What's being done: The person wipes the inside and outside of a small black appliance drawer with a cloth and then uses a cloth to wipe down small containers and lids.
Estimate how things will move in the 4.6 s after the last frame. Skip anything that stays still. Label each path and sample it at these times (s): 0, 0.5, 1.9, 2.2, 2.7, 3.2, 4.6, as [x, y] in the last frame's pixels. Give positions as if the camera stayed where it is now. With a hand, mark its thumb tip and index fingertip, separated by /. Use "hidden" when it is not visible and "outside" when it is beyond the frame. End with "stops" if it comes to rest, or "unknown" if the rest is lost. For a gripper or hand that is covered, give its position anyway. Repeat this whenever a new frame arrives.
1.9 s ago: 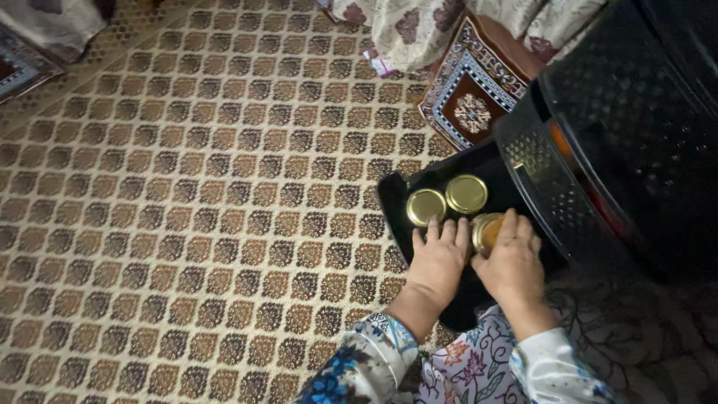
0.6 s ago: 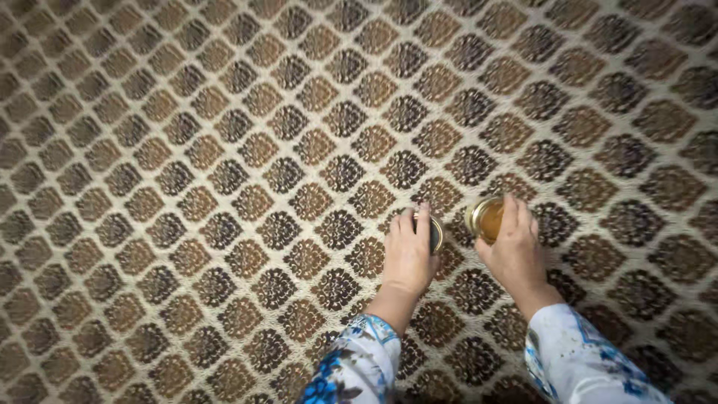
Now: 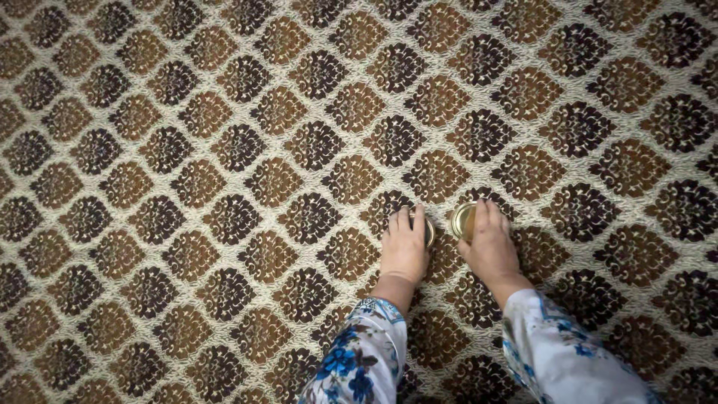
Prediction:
small dark jar with metal lid: [421, 231] [427, 216] stops
small amber jar with gold lid: [467, 222] [484, 196] stops
glass jar with shiny gold lid: hidden hidden hidden hidden outside hidden [635, 292]
left hand: [420, 250]/[417, 205] [438, 241]/[435, 194] outside outside outside outside [620, 359]/[576, 188]
right hand: [461, 244]/[482, 200] [472, 233]/[494, 189] outside outside outside outside [669, 239]/outside

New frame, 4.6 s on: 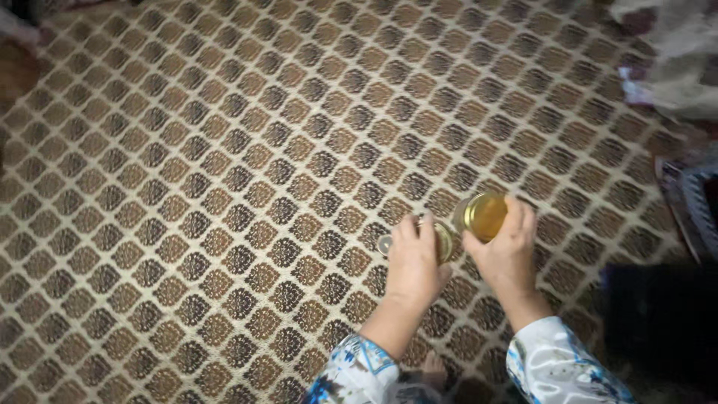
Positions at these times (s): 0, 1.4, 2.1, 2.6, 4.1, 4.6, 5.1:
glass jar with shiny gold lid: [435, 240] [357, 264] stops
yellow-filled jar with gold lid: [485, 215] [384, 245] stops
left hand: [446, 272]/[426, 213] [377, 265]/[362, 238] [503, 256]/[483, 194] outside outside/[629, 332] outside/[622, 333] outside/[627, 340]
right hand: [464, 232]/[509, 194] [390, 248]/[398, 222] [571, 243]/[619, 195] unknown

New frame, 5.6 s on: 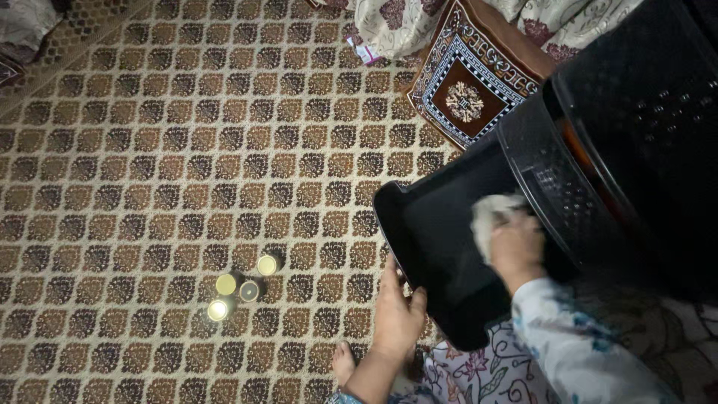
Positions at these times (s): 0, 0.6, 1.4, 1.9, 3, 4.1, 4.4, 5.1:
off-white cleaning cloth: [496, 221] [512, 234] [417, 236] [424, 218] [460, 252] [455, 246] [498, 207] [462, 204]
left hand: [419, 293]/[389, 255] [420, 292]/[385, 252] [405, 297]/[372, 254] [413, 300]/[379, 255] [417, 297]/[383, 251] [423, 300]/[387, 253] stops
right hand: [499, 230]/[496, 216] [482, 252]/[492, 232] [428, 262]/[412, 238] [429, 236]/[420, 210] [454, 268]/[459, 259] [451, 272]/[440, 251] [493, 220]/[490, 195] [461, 230]/[454, 204]

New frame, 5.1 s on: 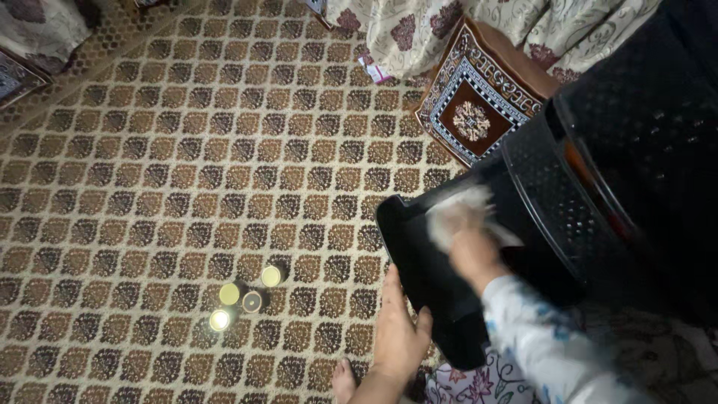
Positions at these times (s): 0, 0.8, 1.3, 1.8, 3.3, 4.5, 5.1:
off-white cleaning cloth: [460, 217] [477, 234] [472, 267] [448, 261] [434, 228] [453, 244] [457, 218]
left hand: [424, 310]/[387, 263] [427, 313]/[390, 268] [425, 309]/[389, 266] [426, 315]/[392, 270] [427, 306]/[393, 262] [442, 320]/[412, 272] [450, 322]/[419, 278]
right hand: [459, 242]/[452, 217] [480, 251]/[470, 228] [462, 278]/[471, 266] [455, 292]/[440, 267] [436, 245]/[432, 229] [457, 270]/[450, 256] [450, 241]/[439, 228]

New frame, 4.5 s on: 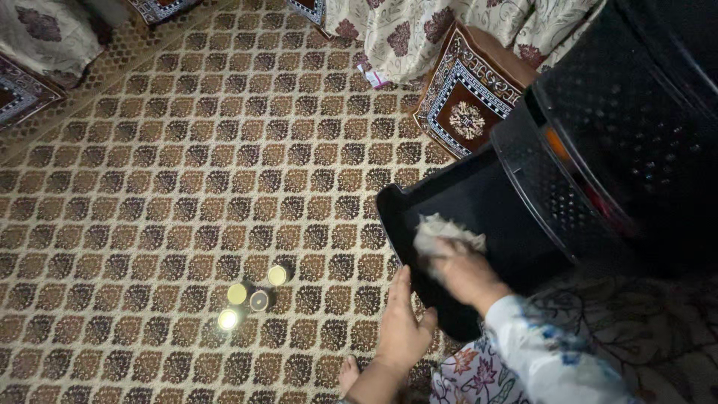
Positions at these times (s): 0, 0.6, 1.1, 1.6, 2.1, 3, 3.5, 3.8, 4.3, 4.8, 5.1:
off-white cleaning cloth: [443, 240] [446, 215] [431, 226] [437, 240] [449, 270] [488, 272] [411, 234] [425, 257] [469, 188] [435, 214] [505, 207]
right hand: [448, 265]/[441, 253] [439, 238]/[429, 225] [430, 263]/[418, 252] [427, 266]/[427, 249] [446, 287]/[440, 282] [477, 268]/[484, 265] [414, 250]/[407, 233] [430, 273]/[421, 268] [479, 185]/[480, 178] [413, 247]/[408, 236] [475, 231]/[472, 197]

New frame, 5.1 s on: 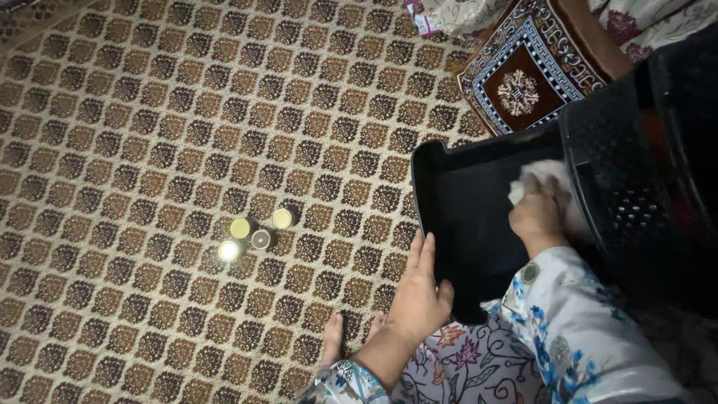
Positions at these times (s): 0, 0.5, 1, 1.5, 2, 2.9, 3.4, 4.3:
off-white cleaning cloth: [547, 191] [528, 184] [522, 180] [519, 186] [518, 219] [462, 187] [466, 189] [490, 233]
right hand: [508, 210]/[513, 175] [514, 215]/[517, 183] [500, 206]/[503, 180] [505, 213]/[499, 190] [505, 237]/[489, 224] [462, 218]/[448, 203] [465, 220]/[450, 199] [475, 258]/[473, 248]

